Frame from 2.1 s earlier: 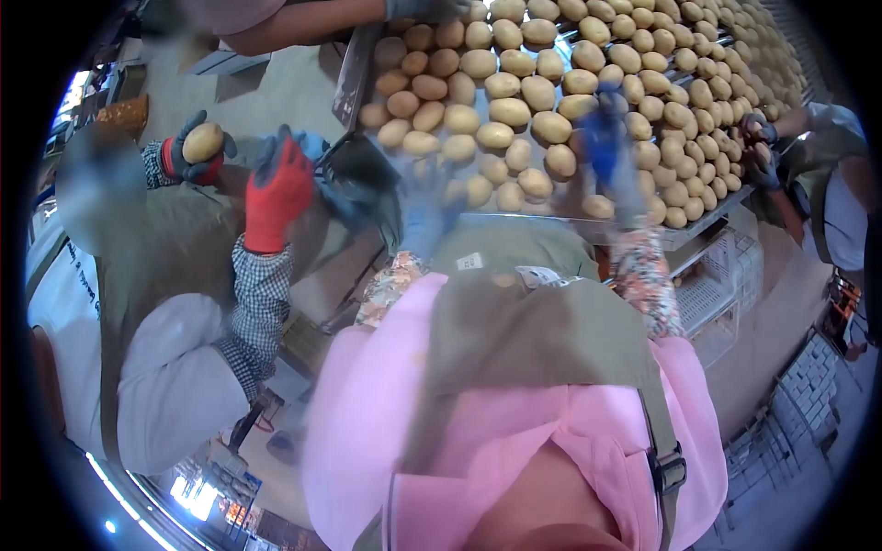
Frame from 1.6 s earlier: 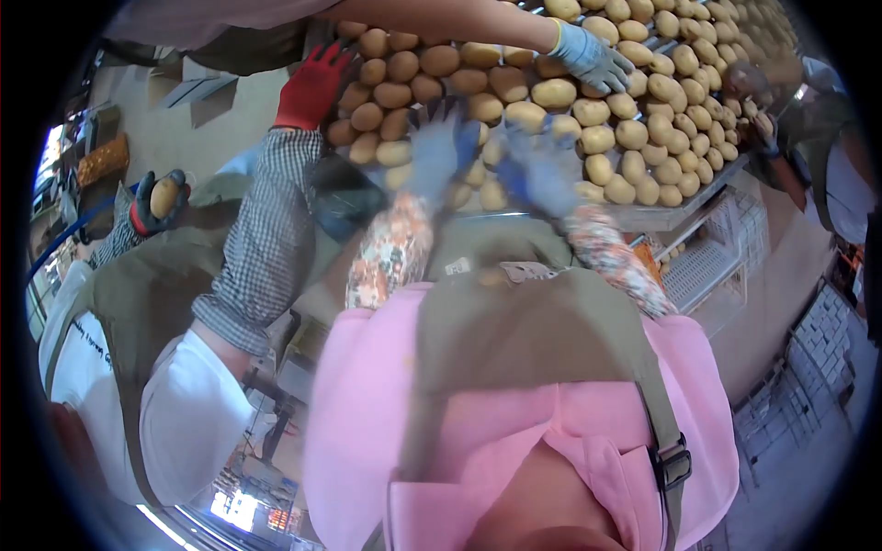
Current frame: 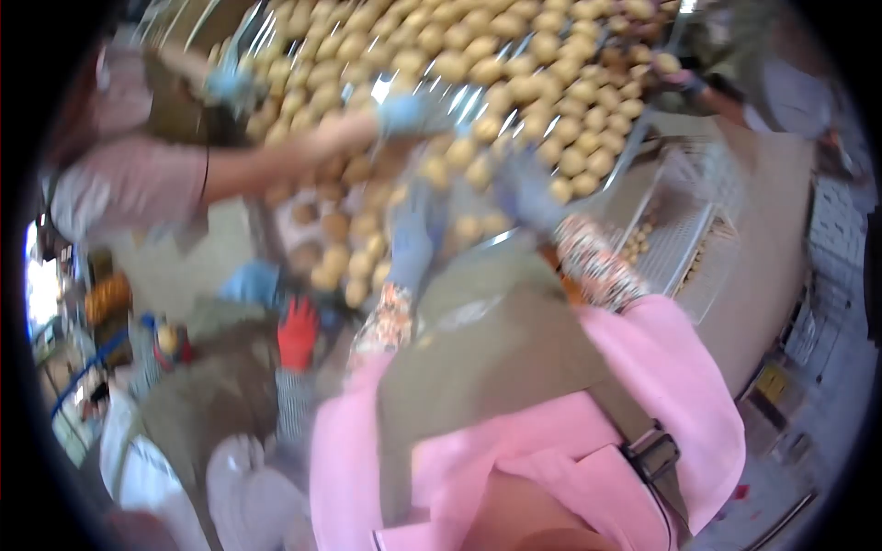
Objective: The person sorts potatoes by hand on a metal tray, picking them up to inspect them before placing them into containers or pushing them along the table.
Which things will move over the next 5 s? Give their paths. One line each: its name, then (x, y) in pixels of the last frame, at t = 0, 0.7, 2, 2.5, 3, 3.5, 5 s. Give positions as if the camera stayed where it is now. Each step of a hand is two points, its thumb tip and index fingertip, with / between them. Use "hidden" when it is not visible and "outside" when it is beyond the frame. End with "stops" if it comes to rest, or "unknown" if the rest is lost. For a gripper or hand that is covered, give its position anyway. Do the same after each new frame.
round pale potato: hidden hidden hidden (303, 250) (303, 250) (302, 243) (421, 252)
left hand: (445, 216)/(423, 183) (424, 199)/(404, 178) (461, 183)/(455, 151) (391, 269)/(360, 248) (342, 295)/(317, 281) (315, 237)/(288, 235) (397, 237)/(422, 238)
right hand: (507, 178)/(497, 160) (491, 161)/(480, 158) (643, 197)/(643, 185) (498, 235)/(490, 218) (430, 235)/(411, 226) (407, 248)/(393, 236) (464, 213)/(430, 218)

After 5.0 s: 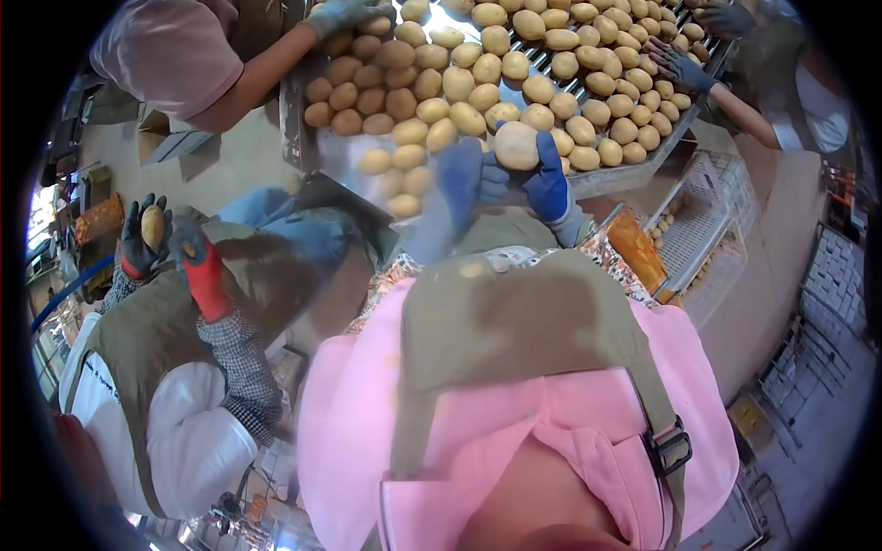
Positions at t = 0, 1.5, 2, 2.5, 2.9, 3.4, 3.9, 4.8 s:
round pale potato: (515, 145) (417, 183) (384, 186) (342, 192) (342, 192) (332, 200) hidden hidden
left hand: (468, 142)/(489, 154) (422, 162)/(429, 146) (441, 138)/(430, 124) (401, 180)/(371, 157) (365, 185)/(359, 182) (398, 194)/(355, 177) (427, 183)/(399, 166) (396, 204)/(376, 185)
right hand: (541, 136)/(498, 139) (449, 152)/(431, 138) (443, 203)/(443, 195) (478, 180)/(472, 162) (510, 165)/(496, 145) (453, 177)/(440, 160) (472, 171)/(462, 146) (441, 193)/(436, 190)

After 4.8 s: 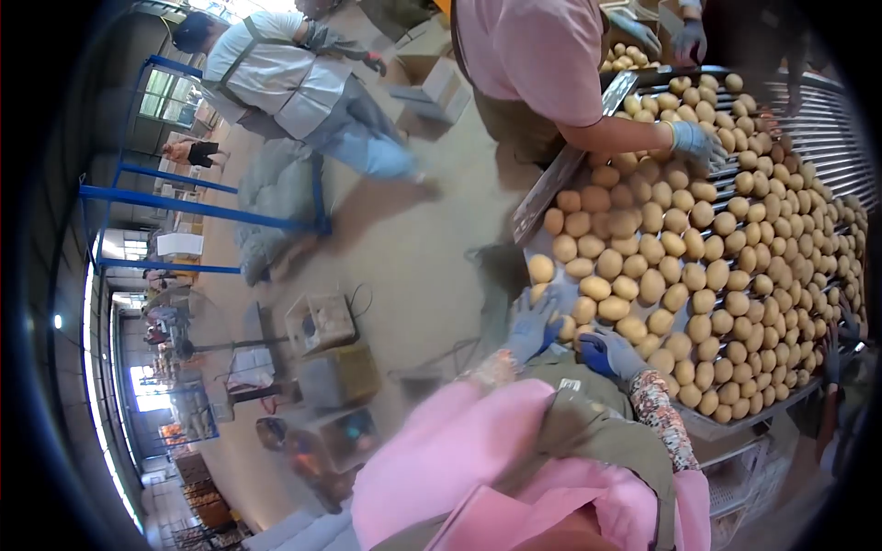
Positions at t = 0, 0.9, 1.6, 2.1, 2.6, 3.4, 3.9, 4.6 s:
left hand: (558, 322)/(557, 296) (603, 312)/(603, 281) (604, 263)/(603, 231) (595, 311)/(594, 273) (590, 328)/(595, 294) (538, 282)/(536, 265) (585, 331)/(591, 308) (553, 330)/(548, 303)
right hand: (596, 345)/(592, 338) (633, 348)/(632, 334) (615, 346)/(614, 339) (659, 338)/(659, 318) (640, 364)/(637, 343) (608, 355)/(608, 341) (639, 331)/(642, 312) (622, 312)/(641, 303)

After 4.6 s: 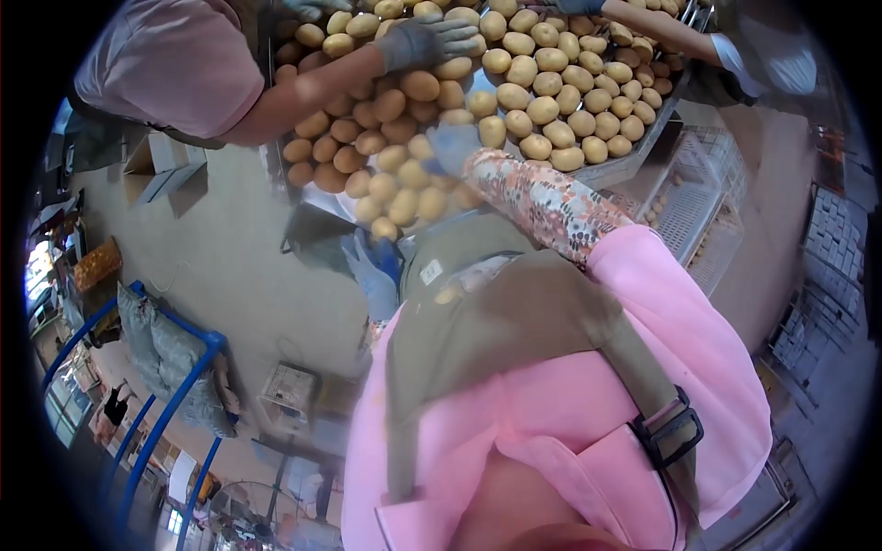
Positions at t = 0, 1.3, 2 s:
large oval yellow potato: hidden (565, 189) (622, 255)
left hand: (388, 238)/(361, 225) (459, 200)/(444, 173) (393, 218)/(373, 193)
right hand: (426, 163)/(437, 138) (566, 205)/(555, 161) (633, 230)/(626, 226)

